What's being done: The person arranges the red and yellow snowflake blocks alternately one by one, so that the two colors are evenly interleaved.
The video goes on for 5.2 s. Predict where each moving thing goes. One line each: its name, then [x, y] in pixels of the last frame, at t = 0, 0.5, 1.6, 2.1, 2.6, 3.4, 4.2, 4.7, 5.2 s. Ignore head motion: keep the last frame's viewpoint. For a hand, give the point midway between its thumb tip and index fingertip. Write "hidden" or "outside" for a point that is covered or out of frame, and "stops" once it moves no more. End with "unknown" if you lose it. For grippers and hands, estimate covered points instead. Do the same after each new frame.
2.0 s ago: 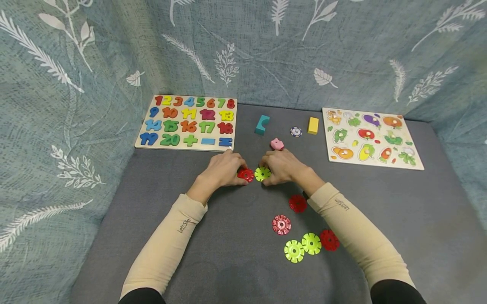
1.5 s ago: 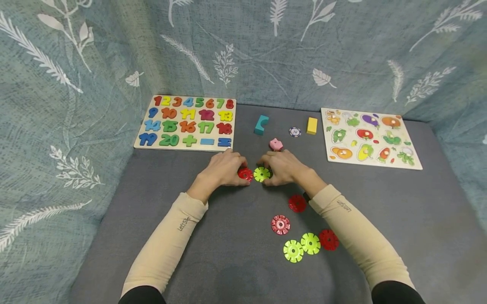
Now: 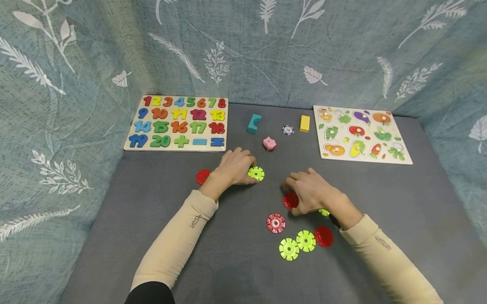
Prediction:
red snowflake block: [291, 202] [290, 203] [289, 200] [283, 193] [278, 181] [273, 177] stops
right hand: [278, 199] [279, 205] [279, 199] [273, 192] [267, 181] [263, 176] stops

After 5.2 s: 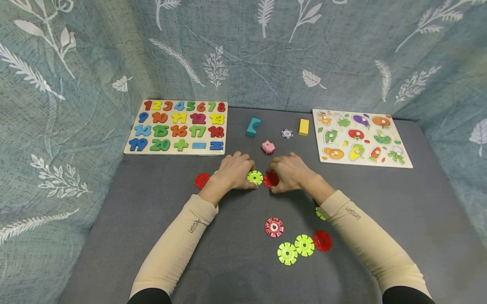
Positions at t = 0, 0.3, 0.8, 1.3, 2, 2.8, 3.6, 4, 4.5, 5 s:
yellow-green snowflake block: [320, 214] [320, 214] [320, 214] [320, 214] [320, 214] [326, 211] [326, 211] [325, 207] [312, 197] [298, 187]
left hand: [246, 176] [253, 176] [263, 177] stops
right hand: [260, 179] [260, 180] [273, 179] [288, 183] [305, 201] [312, 210] [311, 211] [311, 207] [298, 195] [285, 184]

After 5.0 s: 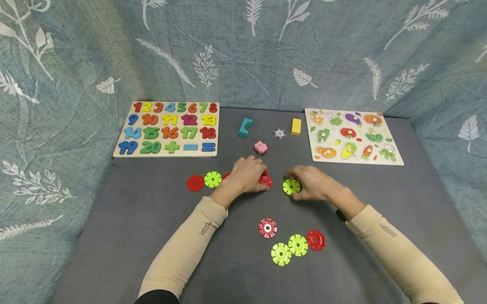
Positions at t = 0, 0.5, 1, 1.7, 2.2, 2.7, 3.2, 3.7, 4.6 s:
yellow-green snowflake block: [291, 187] [283, 181] stops
left hand: [258, 180] [258, 180] [258, 180] [258, 180] [257, 180] [257, 180] [261, 179] [272, 179] [272, 179]
right hand: [278, 184] [269, 179] [268, 177] [266, 177] [266, 177] [266, 178] [269, 176] [279, 177] [272, 199]

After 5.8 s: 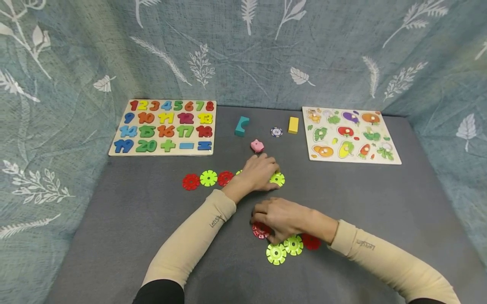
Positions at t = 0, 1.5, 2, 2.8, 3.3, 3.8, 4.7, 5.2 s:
red snowflake block: [261, 230] [268, 222] [289, 198] [295, 181] [293, 178] stops
right hand: [250, 227] [256, 219] [275, 198] [278, 180] stops

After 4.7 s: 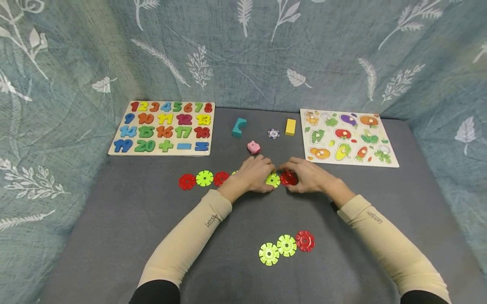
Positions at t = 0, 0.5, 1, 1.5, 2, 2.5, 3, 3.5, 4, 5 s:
yellow-green snowflake block: [286, 246] [286, 246] [286, 246] [286, 246] [286, 246] [286, 246] [287, 246] [288, 246] [289, 236] [307, 194]
left hand: [264, 179] [264, 179] [273, 178] [280, 178] stops
right hand: [272, 178] [272, 178] [281, 175] [289, 182] [280, 218] [274, 243] [273, 245] [273, 245] [274, 234] [292, 194]

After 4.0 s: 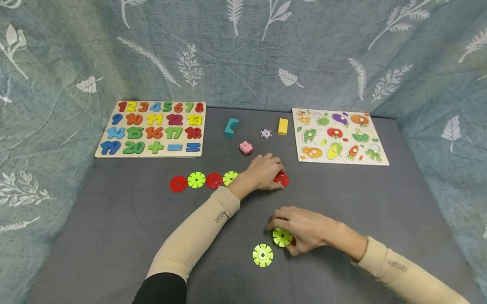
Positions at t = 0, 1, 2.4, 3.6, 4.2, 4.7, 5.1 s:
yellow-green snowflake block: [282, 236] [299, 194] [298, 180] stops
left hand: [272, 178] [272, 179] [272, 180] [272, 179] [272, 179] [273, 180] [284, 179]
right hand: [268, 235] [285, 194] [282, 180] [281, 179] [282, 179] [282, 179] [288, 176]

